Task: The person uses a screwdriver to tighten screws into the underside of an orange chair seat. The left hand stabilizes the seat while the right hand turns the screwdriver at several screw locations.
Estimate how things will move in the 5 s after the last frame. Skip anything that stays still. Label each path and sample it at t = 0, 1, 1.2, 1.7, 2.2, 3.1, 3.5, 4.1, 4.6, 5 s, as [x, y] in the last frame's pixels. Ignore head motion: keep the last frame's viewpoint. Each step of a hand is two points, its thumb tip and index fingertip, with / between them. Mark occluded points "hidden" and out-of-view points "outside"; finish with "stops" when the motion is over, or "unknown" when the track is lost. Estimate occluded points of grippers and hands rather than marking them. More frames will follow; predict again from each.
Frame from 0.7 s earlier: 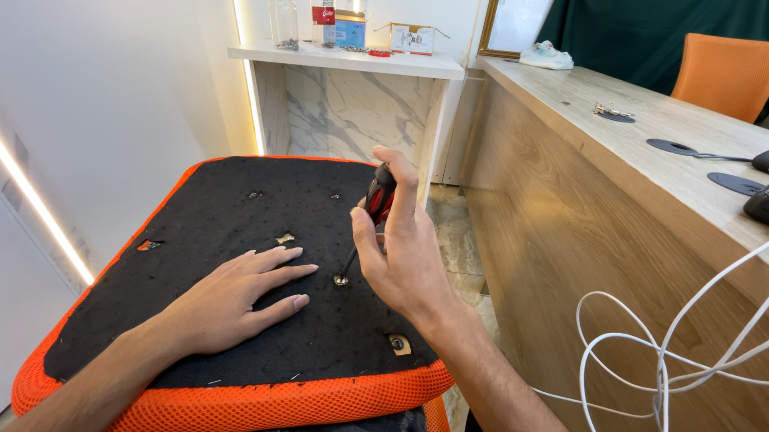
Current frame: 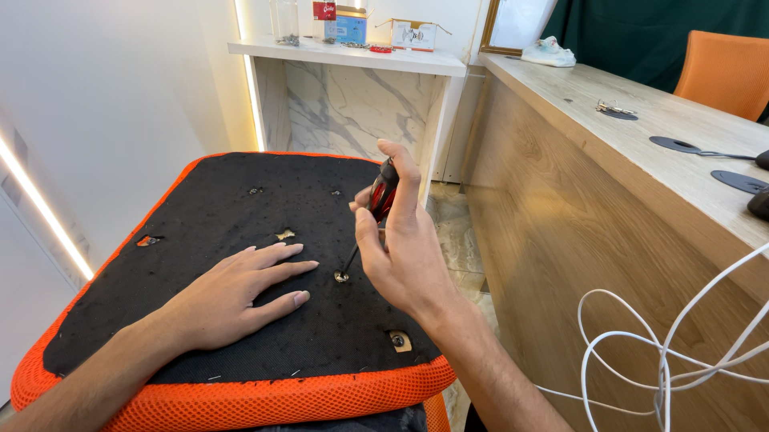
right hand: [357, 213]/[385, 143] [352, 213]/[384, 147] [350, 215]/[375, 147] [352, 216]/[386, 149] [365, 219]/[382, 144] [361, 212]/[389, 149] [367, 210]/[393, 144] [351, 219]/[384, 154] [368, 220]/[402, 151] [369, 216]/[396, 146]

